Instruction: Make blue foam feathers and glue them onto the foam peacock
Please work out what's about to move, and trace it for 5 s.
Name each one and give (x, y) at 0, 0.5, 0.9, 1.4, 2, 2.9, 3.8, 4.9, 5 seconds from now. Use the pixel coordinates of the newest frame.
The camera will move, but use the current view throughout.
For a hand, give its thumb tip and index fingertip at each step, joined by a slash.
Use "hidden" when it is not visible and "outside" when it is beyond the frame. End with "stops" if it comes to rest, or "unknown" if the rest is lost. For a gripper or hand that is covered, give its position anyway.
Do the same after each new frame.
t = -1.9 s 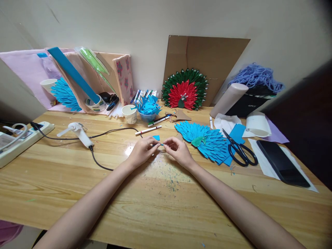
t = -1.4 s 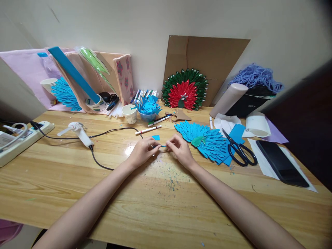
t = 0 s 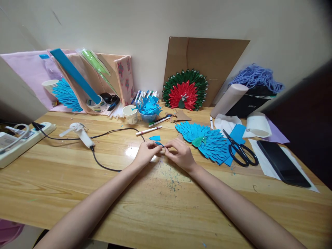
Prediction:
left hand: (164, 147)/(162, 151) (158, 145)/(161, 150) (164, 144)/(160, 151) (163, 144)/(163, 146) (160, 142)/(160, 145) (161, 142)/(160, 144) (162, 145)/(160, 148) stops

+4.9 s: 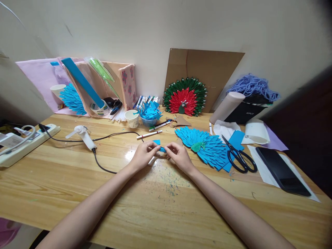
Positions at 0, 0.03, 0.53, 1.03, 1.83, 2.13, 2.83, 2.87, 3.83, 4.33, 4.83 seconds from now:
small blue foam feather: (162, 149) (162, 149) (111, 152) (63, 143) (83, 150) (84, 150) (84, 150) (84, 150) (70, 156) (124, 147) (151, 142)
white hot glue gun: (84, 134) (84, 134) (84, 134) (91, 140) (103, 150) (103, 150) (103, 149) (104, 149) (89, 135) (91, 132) (91, 132)
left hand: (161, 147)/(160, 151) (161, 146)/(160, 151) (106, 152)/(108, 155) (57, 144)/(65, 146) (76, 151)/(82, 151) (77, 150)/(83, 151) (77, 150)/(83, 152) (77, 150)/(82, 152) (62, 155)/(69, 158) (119, 144)/(121, 148) (146, 139)/(146, 144)
right hand: (165, 148)/(165, 151) (166, 147)/(165, 150) (155, 150)/(153, 152) unknown

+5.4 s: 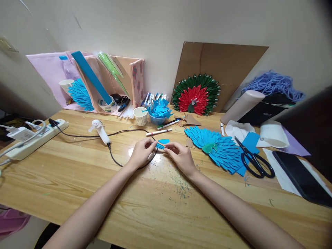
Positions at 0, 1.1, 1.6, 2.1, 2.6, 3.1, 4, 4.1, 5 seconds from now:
left hand: (157, 142)/(157, 146) (158, 142)/(157, 148) (158, 142)/(156, 150) (158, 142)/(156, 151) (159, 143)/(156, 152) (158, 143)/(155, 151) (160, 145)/(158, 154) (160, 145)/(158, 154) (159, 143)/(156, 152)

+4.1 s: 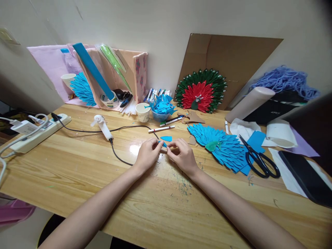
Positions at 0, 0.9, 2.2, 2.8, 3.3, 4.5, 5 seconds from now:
small blue foam feather: (164, 145) (163, 143) (163, 143) (161, 141) (163, 142) (149, 132) (149, 132)
left hand: (163, 142)/(160, 150) (161, 140)/(158, 148) (163, 140)/(160, 148) (161, 139)/(160, 146) (163, 141)/(161, 148) (147, 129)/(147, 134) (146, 130)/(147, 135)
right hand: (169, 148)/(169, 149) (169, 147)/(168, 148) (169, 147)/(166, 146) (169, 147)/(167, 147) (169, 147)/(168, 148) (172, 142)/(171, 143) (175, 140)/(170, 141)

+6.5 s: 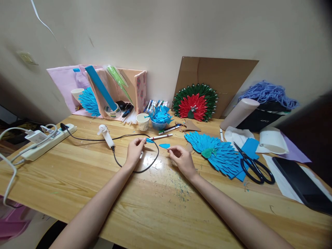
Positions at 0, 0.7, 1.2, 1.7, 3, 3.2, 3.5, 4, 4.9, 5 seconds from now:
small blue foam feather: (149, 140) (144, 143) (87, 146) (95, 148) (98, 149) (98, 149) (97, 149) (90, 148) (150, 142) (150, 144)
white hot glue gun: (105, 133) (105, 133) (105, 133) (115, 140) (112, 149) (112, 148) (112, 148) (109, 134) stops
left hand: (147, 138)/(147, 142) (141, 141)/(141, 146) (82, 145)/(85, 148) (89, 146)/(93, 148) (94, 147)/(96, 149) (93, 147)/(96, 149) (92, 146)/(96, 149) (83, 146)/(88, 149) (146, 139)/(148, 143) (147, 141)/(148, 145)
right hand: (170, 151)/(167, 151) (172, 149)/(168, 153) (111, 145)/(115, 140) (113, 149)/(113, 150) (114, 158)/(113, 161) (113, 158)/(113, 161) (114, 158)/(115, 162) (109, 144)/(110, 145) (154, 146)/(153, 142) (153, 147)/(153, 142)

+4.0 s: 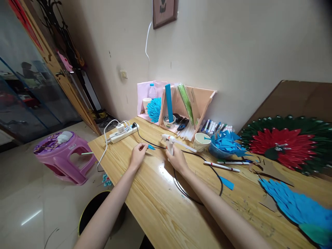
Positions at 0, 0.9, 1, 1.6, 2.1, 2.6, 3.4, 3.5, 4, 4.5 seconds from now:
small blue foam feather: (151, 147) (215, 168) (213, 169) stops
left hand: (148, 145)/(149, 148) (210, 162)/(209, 167) (209, 164)/(208, 169) stops
right hand: (168, 151)/(167, 151) (223, 176)/(220, 170) (221, 176)/(219, 170) (218, 177)/(217, 176) (219, 178)/(217, 178) stops

